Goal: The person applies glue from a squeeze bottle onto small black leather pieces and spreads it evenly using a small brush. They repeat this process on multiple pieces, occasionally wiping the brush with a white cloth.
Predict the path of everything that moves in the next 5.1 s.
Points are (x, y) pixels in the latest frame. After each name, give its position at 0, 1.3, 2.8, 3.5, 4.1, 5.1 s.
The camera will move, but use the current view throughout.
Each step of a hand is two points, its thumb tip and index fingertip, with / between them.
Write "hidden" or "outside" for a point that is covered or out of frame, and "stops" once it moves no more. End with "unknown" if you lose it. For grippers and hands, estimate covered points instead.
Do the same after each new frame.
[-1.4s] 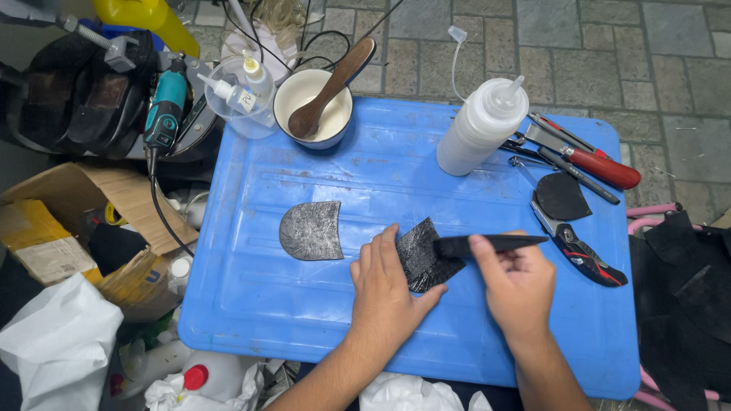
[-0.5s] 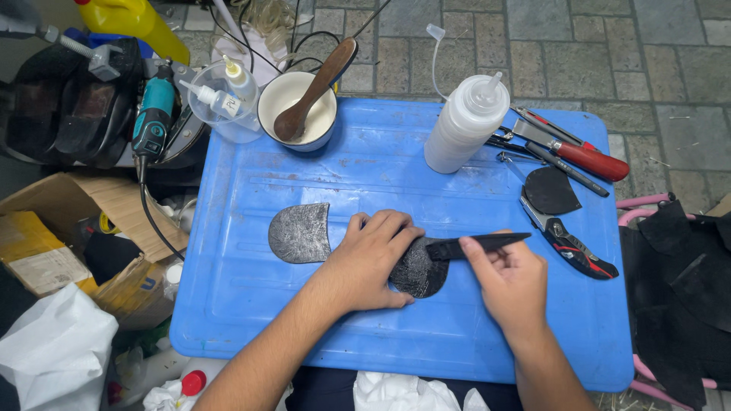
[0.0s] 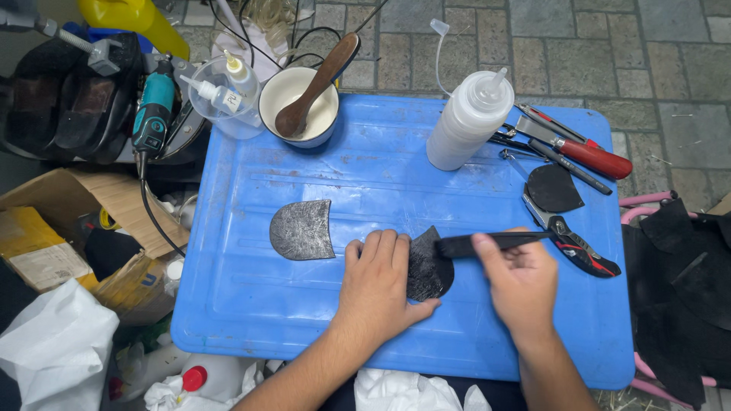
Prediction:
small black brush: (489, 242) (467, 231) (429, 212) (459, 208) (497, 220) (461, 234)
black heel-shaped leather piece: (426, 266) (403, 250) (396, 254) (396, 246) stops
left hand: (434, 307)/(404, 239) (439, 271)/(358, 208) (383, 259)/(357, 224) (387, 259)/(349, 218) (388, 260)/(366, 226) (390, 259)/(370, 228)
right hand: (483, 237)/(487, 239) (466, 228)/(471, 227) (428, 210)/(430, 210) (449, 205)/(452, 206) (481, 217)/(482, 227) (453, 231)/(458, 234)

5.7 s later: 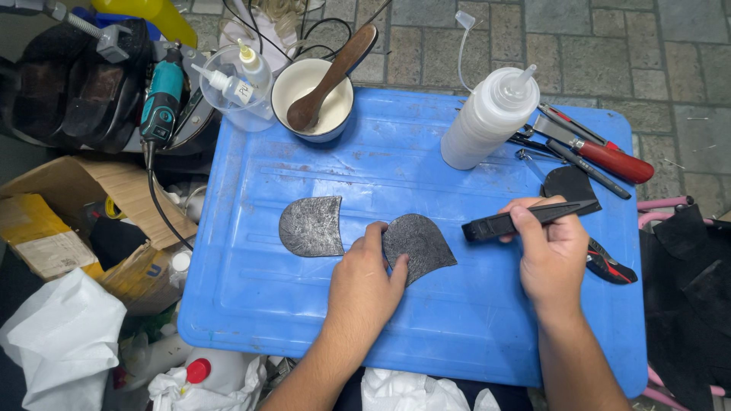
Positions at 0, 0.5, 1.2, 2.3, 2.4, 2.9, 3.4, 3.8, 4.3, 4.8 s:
small black brush: (525, 217) (466, 239) hidden hidden (678, 275) (478, 201) (518, 202) (508, 203) (491, 202) (506, 201)
black heel-shaped leather piece: (417, 248) (424, 250) (519, 264) hidden hidden hidden hidden hidden hidden hidden
black heel-shaped leather piece: (312, 226) (312, 226) (317, 231) (424, 226) (413, 217) (396, 216) (399, 221) stops
white glue squeeze bottle: (489, 119) (489, 119) (489, 119) (489, 119) (489, 119) (489, 119) (537, 135) (479, 167) (466, 165) (481, 163)
left hand: (404, 258)/(381, 226) (365, 242)/(355, 221) (322, 263)/(295, 191) (423, 261)/(402, 182) (412, 253)/(396, 171) (382, 259)/(389, 163) (377, 254)/(384, 166) (375, 252)/(379, 176) (373, 251)/(372, 193) (372, 251)/(368, 197)
right hand: (518, 210)/(519, 215) (447, 282)/(445, 200) (517, 297)/(524, 220) unknown

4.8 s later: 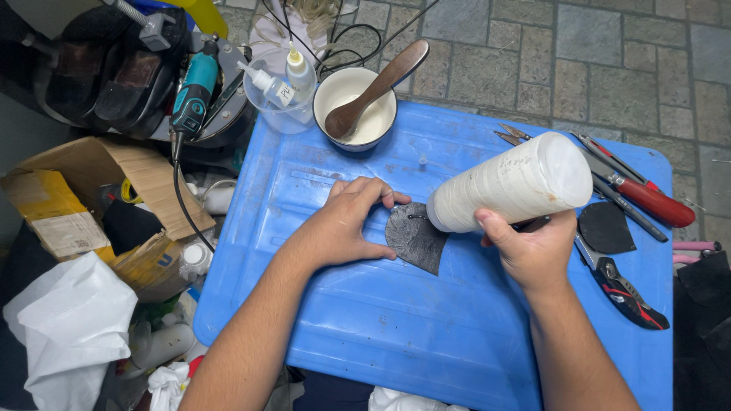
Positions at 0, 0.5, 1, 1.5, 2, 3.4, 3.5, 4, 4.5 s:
small black brush: (533, 225) (533, 244) (506, 249) (527, 248) (545, 247) (551, 252) (548, 246) (522, 237) (528, 221)
black heel-shaped leather piece: (416, 236) (414, 238) (413, 244) (416, 240) (431, 237) (430, 288) (428, 287) (440, 277) (441, 276)
white glue squeeze bottle: (511, 185) (511, 206) (480, 208) (495, 208) (566, 195) (561, 158) stops
left hand: (391, 262)/(391, 208) (391, 261)/(388, 209) (392, 264)/(406, 205) (392, 264)/(400, 208) (449, 271)/(403, 213) (453, 355)/(390, 259) (441, 356)/(390, 265) (421, 313)/(430, 241) (425, 318)/(424, 238)
right hand: (480, 212)/(504, 184) (484, 235)/(505, 203) (454, 239)/(482, 199) (471, 234)/(509, 190) (603, 185)/(557, 180) (574, 232)/(560, 233) (577, 226)/(553, 227) (511, 243)/(512, 234) (498, 230)/(507, 226)

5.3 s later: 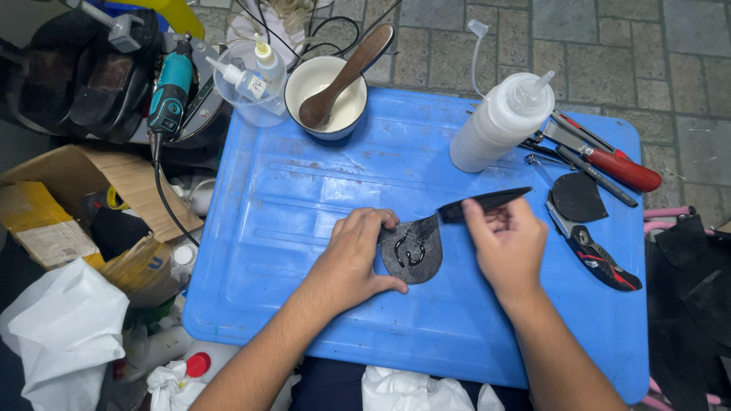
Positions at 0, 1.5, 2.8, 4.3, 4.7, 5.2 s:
small black brush: (483, 203) (467, 229) (496, 220) (514, 241) (472, 241) (501, 223)
black heel-shaped leather piece: (411, 250) (424, 255) (427, 263) (437, 272) stops
left hand: (406, 295)/(394, 222) (422, 296)/(399, 258) (451, 307)/(395, 252) (417, 312)/(427, 231) (438, 302)/(418, 234) (446, 306)/(410, 245)
right hand: (465, 210)/(472, 208) (471, 225)/(478, 218) (476, 224)/(484, 218) (506, 240)/(516, 237) (465, 242)/(475, 238) (478, 226)/(486, 223)

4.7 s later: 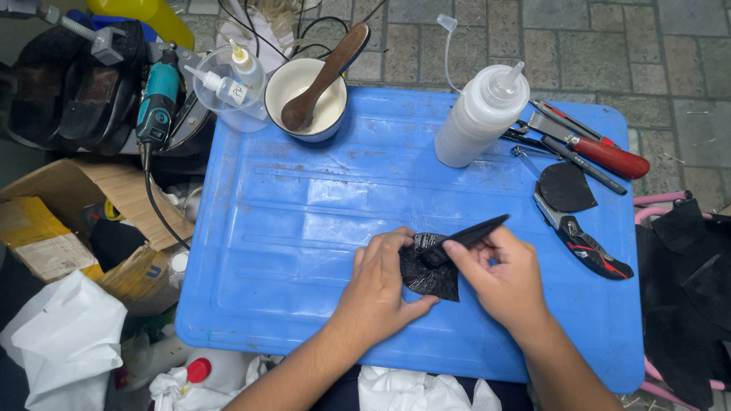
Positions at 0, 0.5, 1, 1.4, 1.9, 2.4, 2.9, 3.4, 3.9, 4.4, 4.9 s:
small black brush: (465, 239) (492, 219) (510, 227) (474, 236) (532, 224) (501, 218) (459, 225) (488, 224) (509, 218) (505, 223) (474, 229)
black heel-shaped leather piece: (429, 266) (432, 269) (435, 268) (426, 251) (430, 261) (433, 258) (433, 261) (428, 258) stops
left hand: (433, 302)/(409, 234) (442, 305)/(402, 246) (453, 299)/(405, 251) (451, 275)/(393, 233) (463, 325)/(385, 232) (433, 303)/(413, 220) (436, 302)/(409, 228) (441, 299)/(405, 234) (450, 289)/(398, 239) (460, 294)/(395, 213) (432, 284)/(399, 217)
right hand: (457, 240)/(467, 235) (470, 223)/(478, 220) (478, 234)/(487, 235) (470, 234)/(479, 230) (508, 223)/(519, 217) (474, 230)/(483, 226) (458, 226)/(464, 218) (480, 221)/(488, 212) (483, 221)/(491, 218) (493, 224)/(503, 216) (474, 222)/(482, 217)

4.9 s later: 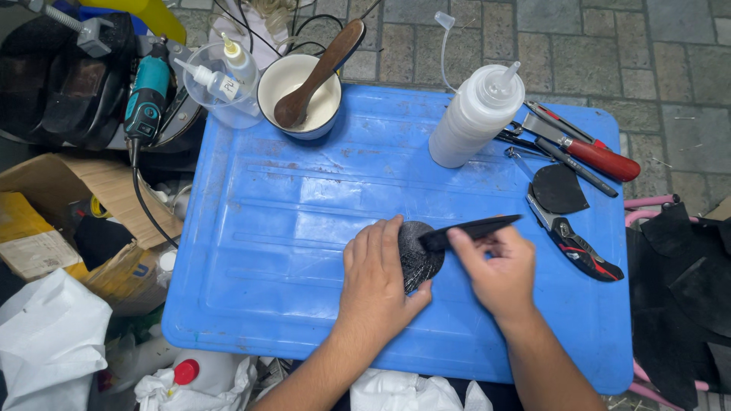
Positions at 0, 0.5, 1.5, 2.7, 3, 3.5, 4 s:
small black brush: (468, 231) (502, 224) (492, 230) (512, 230) (504, 229) (461, 245) (539, 226)
left hand: (426, 285)/(394, 216) (443, 279)/(385, 219) (429, 290)/(399, 224) (402, 300)/(403, 203) (411, 298)/(393, 217) (412, 297)/(394, 226) (409, 297)/(394, 230)
right hand: (469, 224)/(477, 219) (476, 221)/(485, 217) (473, 229)/(477, 224) (477, 233)/(484, 226) (475, 230)/(481, 220) (462, 245)/(463, 235) (509, 227)/(526, 209)

